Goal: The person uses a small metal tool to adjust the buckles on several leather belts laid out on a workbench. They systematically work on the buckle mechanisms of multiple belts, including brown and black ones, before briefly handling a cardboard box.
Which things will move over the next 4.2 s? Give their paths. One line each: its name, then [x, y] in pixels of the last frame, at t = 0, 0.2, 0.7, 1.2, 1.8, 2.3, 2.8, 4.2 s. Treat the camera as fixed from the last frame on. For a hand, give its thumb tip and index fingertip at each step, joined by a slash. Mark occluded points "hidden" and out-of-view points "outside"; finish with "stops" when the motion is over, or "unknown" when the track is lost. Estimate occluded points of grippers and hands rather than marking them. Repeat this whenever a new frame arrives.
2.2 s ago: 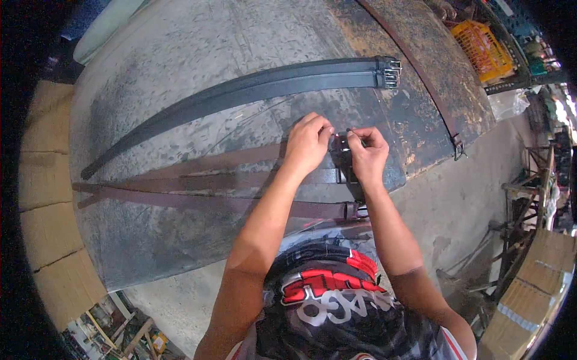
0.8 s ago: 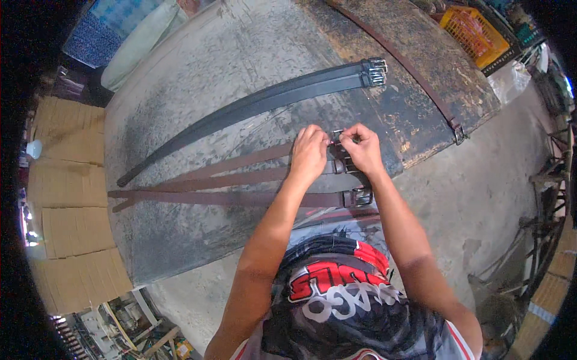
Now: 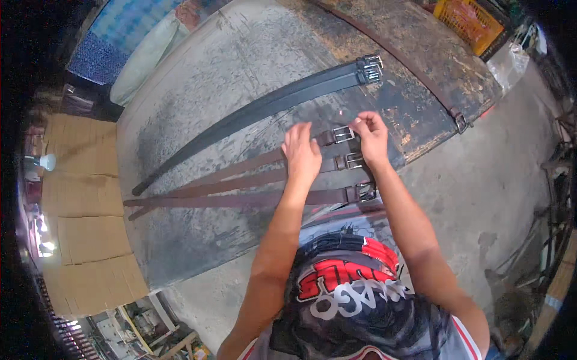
thin stick tool with glowing tip: [354, 121] [355, 111] [351, 127] [349, 137] hidden hidden hidden [519, 175]
bunch of brown leather belts: [248, 181] [248, 181] [246, 184] [222, 193] [207, 188] [208, 183] [222, 191] [307, 196]
left hand: [314, 137]/[311, 130] [316, 148]/[310, 141] [324, 171]/[319, 163] [336, 209]/[333, 193] [324, 167]/[316, 151] [331, 165]/[320, 150] [332, 159]/[321, 151] [132, 179]/[128, 174]
right hand: [355, 120]/[356, 115] [357, 117]/[359, 110] [354, 136]/[359, 132] [357, 143]/[359, 139] [366, 128]/[368, 124] [372, 129]/[376, 125] [379, 113]/[381, 109] [515, 182]/[517, 181]

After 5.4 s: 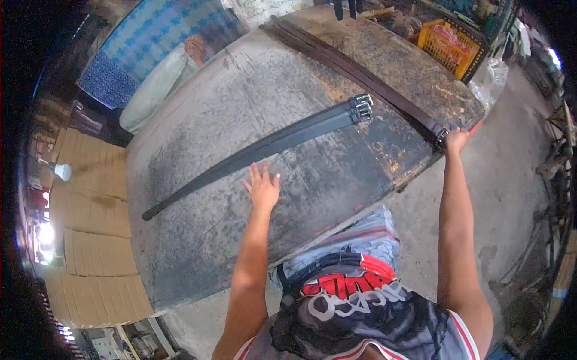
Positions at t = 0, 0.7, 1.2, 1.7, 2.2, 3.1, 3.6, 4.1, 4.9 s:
thin stick tool with glowing tip: hidden hidden [464, 139] [474, 150] [458, 229] [397, 144] [413, 129] [447, 130] [465, 168]
bunch of brown leather belts: [365, 78] [362, 80] [373, 84] [375, 86] stops
black leather belt: [257, 154] [257, 154] [257, 154] [257, 154] [257, 154] [256, 157] [246, 169] [254, 165] [249, 165]
left hand: [277, 180]/[261, 168] [295, 201]/[274, 184] [315, 208]/[296, 186] [363, 171]/[347, 150] [374, 172]/[352, 146] [337, 134]/[328, 117] [303, 152]/[294, 138] [334, 152]/[331, 141] [430, 170]/[432, 157]
right hand: [453, 127]/[456, 132] [455, 136]/[456, 139] [462, 139]/[466, 143] [467, 153]/[467, 154] [455, 228]/[452, 229] [396, 150]/[397, 150] [410, 135]/[413, 133] [446, 135]/[450, 136] [460, 172]/[456, 171]

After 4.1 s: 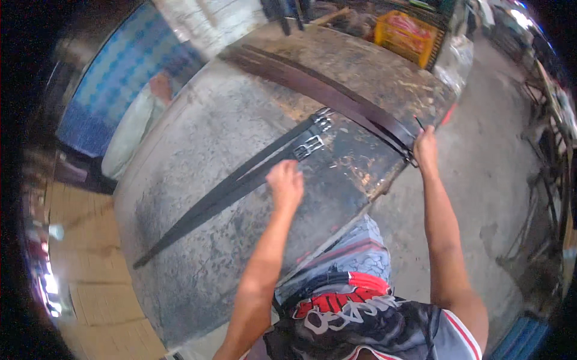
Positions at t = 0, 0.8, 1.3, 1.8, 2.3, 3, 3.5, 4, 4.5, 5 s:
thin stick tool with glowing tip: [420, 124] [447, 160] [458, 179] [421, 129] [438, 184] [451, 213] [342, 203] [310, 205] stops
single brown leather belt: [332, 103] [330, 103] [341, 114] [332, 98] [328, 129] stops
black leather belt: [233, 196] [226, 199] [226, 199] [227, 201] [219, 214] [228, 237] [236, 238] stops
left hand: [304, 173]/[299, 162] [409, 171]/[408, 157] [413, 183]/[412, 173] [310, 151]/[289, 134] [278, 188]/[271, 171] [294, 222]/[290, 209] [299, 213]/[298, 209] [299, 214]/[298, 211] [299, 213]/[298, 210] [291, 212]/[291, 205]
right hand: [420, 130]/[425, 131] [442, 165]/[438, 165] [454, 182]/[450, 185] [420, 136]/[424, 136] [435, 190]/[435, 193] [448, 219]/[451, 216] [352, 205]/[352, 199] [315, 205]/[317, 202] stops

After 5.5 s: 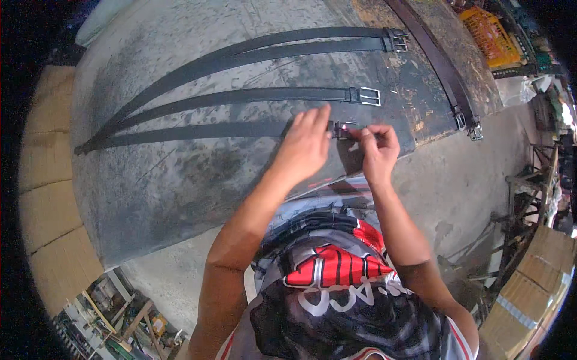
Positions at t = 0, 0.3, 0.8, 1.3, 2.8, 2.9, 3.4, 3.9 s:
thin stick tool with glowing tip: [354, 129] [347, 136] [344, 136] [349, 135] [338, 120] [346, 115] [335, 135] [333, 135]
left hand: [324, 132]/[327, 115] [309, 125]/[313, 111] [310, 125]/[314, 112] [324, 128]/[325, 121] [312, 116]/[314, 108] [316, 129]/[321, 117] [316, 139]/[319, 134] [318, 136]/[319, 133]
right hand: [364, 130]/[367, 129] [352, 136]/[356, 136] [349, 138]/[355, 137] [356, 134]/[361, 134] [345, 121]/[349, 119] [354, 117]/[357, 115] [342, 135]/[346, 133] [338, 138]/[343, 135]

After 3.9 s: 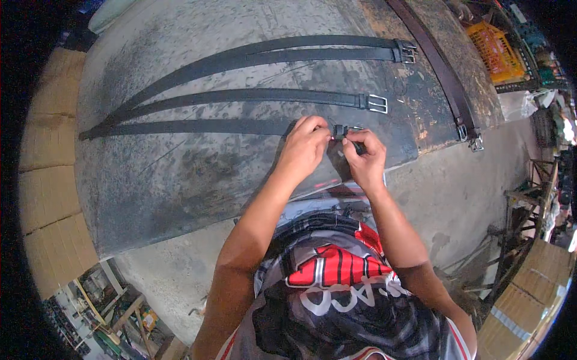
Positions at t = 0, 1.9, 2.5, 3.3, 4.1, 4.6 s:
thin stick tool with glowing tip: [340, 139] [452, 198] [356, 129] [355, 128] [351, 121] [353, 120]
left hand: [326, 139]/[327, 136] [336, 143]/[334, 123] [336, 129]/[334, 125] [327, 117]/[326, 111] [338, 115]/[333, 114] [326, 112]/[324, 114]
right hand: [345, 141]/[350, 139] [448, 203]/[451, 202] [361, 131]/[365, 129] [363, 129]/[364, 128] [357, 123]/[359, 123] [360, 122]/[362, 122]

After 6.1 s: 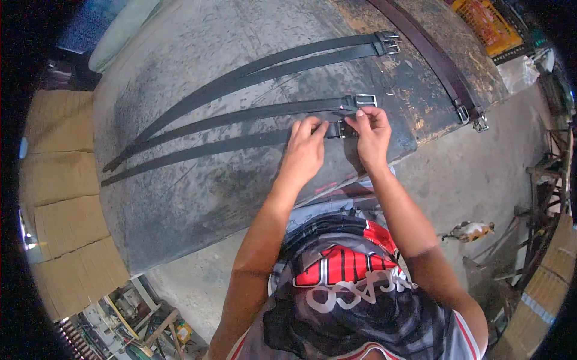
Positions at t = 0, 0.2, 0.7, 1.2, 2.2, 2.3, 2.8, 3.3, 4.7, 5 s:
thin stick tool with glowing tip: [350, 111] [350, 110] [350, 109] [332, 133] [347, 118] [353, 114] [357, 109] [356, 110] [451, 158] [363, 106]
left hand: [320, 139]/[325, 124] [315, 142]/[314, 124] [323, 142]/[323, 135] [318, 136]/[317, 134] [266, 121]/[269, 120] [285, 131]/[287, 131] [331, 159]/[332, 153] [333, 147]/[331, 129] [333, 124]/[333, 119] [334, 121]/[334, 117]
right hand: [359, 111]/[360, 110] [358, 111]/[360, 109] [359, 111]/[360, 109] [339, 132]/[341, 130] [355, 119]/[356, 117] [361, 115]/[361, 114] [366, 112]/[365, 112] [364, 113]/[365, 112] [452, 165]/[454, 162] [371, 106]/[374, 105]

